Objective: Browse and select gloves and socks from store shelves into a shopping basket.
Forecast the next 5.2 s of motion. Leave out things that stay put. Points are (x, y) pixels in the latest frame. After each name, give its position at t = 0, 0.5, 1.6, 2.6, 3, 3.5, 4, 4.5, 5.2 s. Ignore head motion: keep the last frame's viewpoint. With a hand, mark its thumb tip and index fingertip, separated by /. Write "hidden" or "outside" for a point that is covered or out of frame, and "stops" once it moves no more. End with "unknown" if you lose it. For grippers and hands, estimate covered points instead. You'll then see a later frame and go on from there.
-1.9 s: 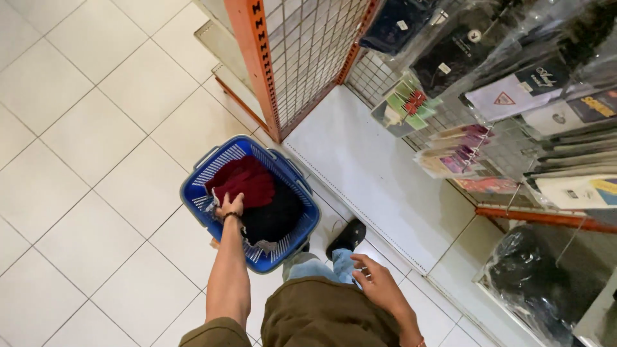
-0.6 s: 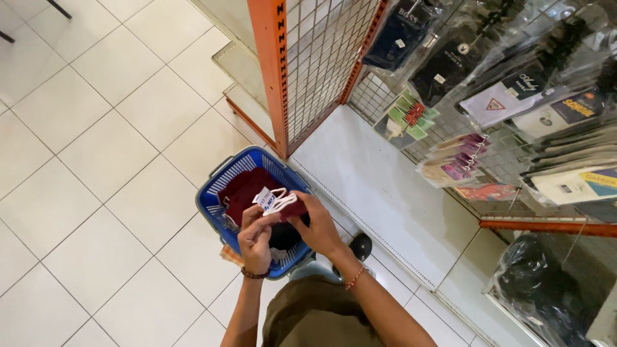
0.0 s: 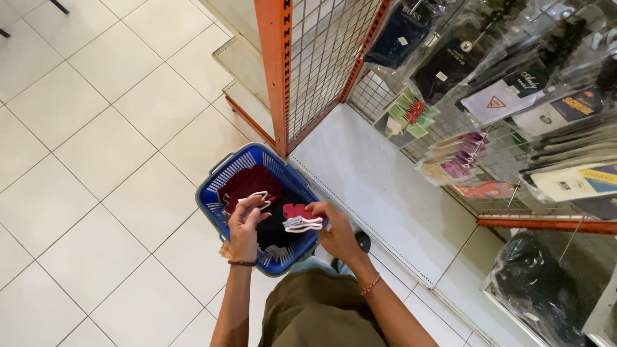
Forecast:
maroon gloves with white cuffs: (301, 217) (330, 218) (403, 238) (534, 190) outside outside outside outside outside
maroon gloves with white cuffs: (253, 204) (265, 220) (269, 230) stops
left hand: (257, 210)/(259, 199) (269, 217)/(264, 214) (418, 234)/(423, 229) outside outside unknown
right hand: (316, 223)/(315, 213) (346, 227)/(353, 218) (412, 243)/(420, 231) outside outside outside outside outside (489, 158)/(536, 130)

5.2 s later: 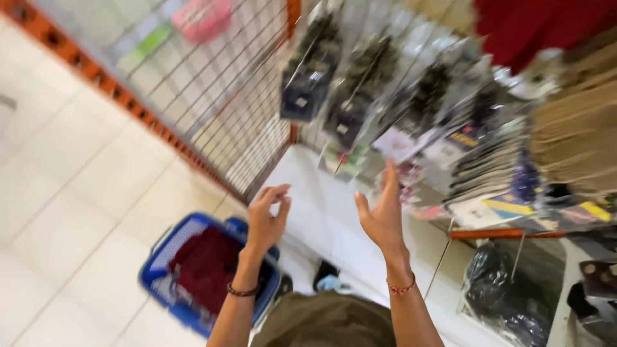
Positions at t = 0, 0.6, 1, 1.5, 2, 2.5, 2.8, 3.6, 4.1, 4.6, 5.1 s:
maroon gloves with white cuffs: (212, 281) (212, 281) (212, 281) (213, 287) (197, 274) (248, 252) (321, 261) (523, 172) outside (610, 2) outside
left hand: (287, 198)/(287, 186) (211, 305)/(206, 307) (240, 313)/(235, 314) (233, 310)/(233, 309) (207, 282)/(206, 282) (237, 252)/(239, 249) (314, 231)/(317, 227) (616, 102)/outside outside outside outside
right hand: (358, 195)/(390, 163) (269, 314)/(270, 292) (272, 332)/(273, 308) (269, 334)/(271, 311) (270, 332)/(271, 307) (292, 298)/(289, 269) (346, 257)/(343, 235) (597, 129)/(609, 122) outside outside outside

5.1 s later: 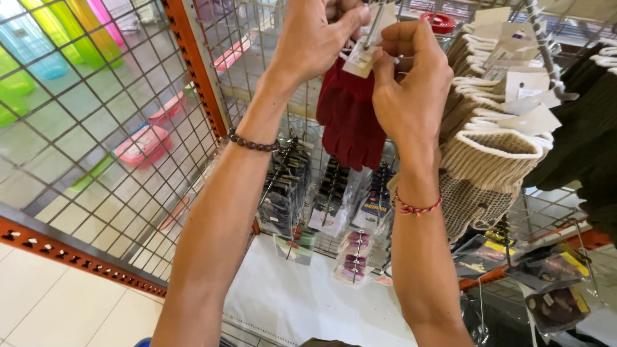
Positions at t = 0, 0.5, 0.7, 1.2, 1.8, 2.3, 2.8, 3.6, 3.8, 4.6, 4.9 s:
maroon gloves with white cuffs: (351, 114) (361, 135) stops
left hand: (366, 11)/(362, 15) (312, 88)/(307, 72) (245, 189)/(246, 169) outside outside outside outside outside outside outside outside
right hand: (382, 50)/(388, 39) (376, 99)/(394, 78) (339, 187)/(368, 169) outside outside outside outside outside outside outside outside

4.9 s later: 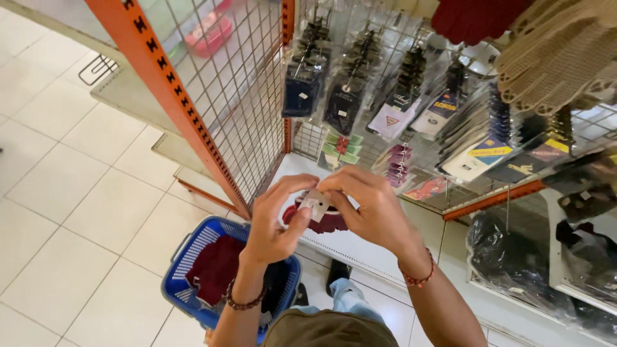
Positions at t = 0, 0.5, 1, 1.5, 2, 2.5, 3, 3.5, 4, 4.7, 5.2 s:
maroon gloves with white cuffs: (318, 214) (431, 139) (478, 30) outside outside (460, 6) outside outside stops
left hand: (307, 207)/(312, 188) (467, 79)/(470, 73) outside outside outside outside outside outside (301, 192)/(304, 187) (224, 293)/(216, 297) (201, 297)/(202, 299)
right hand: (330, 194)/(324, 189) (503, 51)/(515, 37) outside outside outside outside outside outside (307, 209)/(301, 199) (311, 304)/(305, 290) (342, 321)/(336, 307)

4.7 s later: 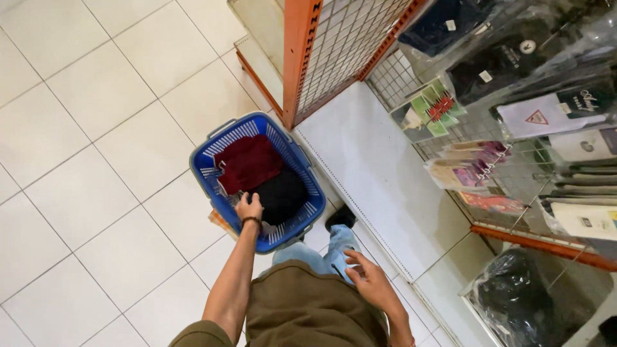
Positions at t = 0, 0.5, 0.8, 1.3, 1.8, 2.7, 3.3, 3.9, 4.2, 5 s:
maroon gloves with white cuffs: (249, 168) (249, 168) (250, 167) (274, 168) (422, 243) (576, 311) outside outside outside outside
left hand: (256, 193)/(246, 191) (232, 183)/(231, 184) (237, 177)/(234, 175) (282, 188)/(286, 175) (406, 278)/(424, 275) outside outside unknown
right hand: (347, 271)/(345, 252) (364, 299)/(364, 281) (363, 298)/(364, 279) (367, 285)/(368, 265) (423, 289)/(469, 246) outside outside unknown

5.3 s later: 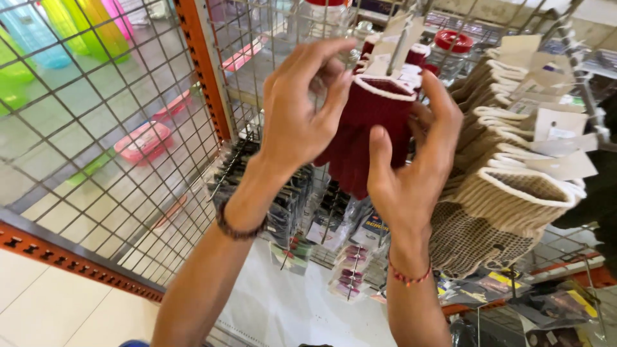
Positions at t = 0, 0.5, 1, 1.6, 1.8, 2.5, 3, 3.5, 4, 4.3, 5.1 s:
left hand: (350, 78)/(353, 49) (249, 268)/(253, 260) outside outside outside outside outside outside outside outside outside
right hand: (379, 126)/(427, 85) (291, 294)/(290, 280) outside outside outside outside outside outside outside outside outside

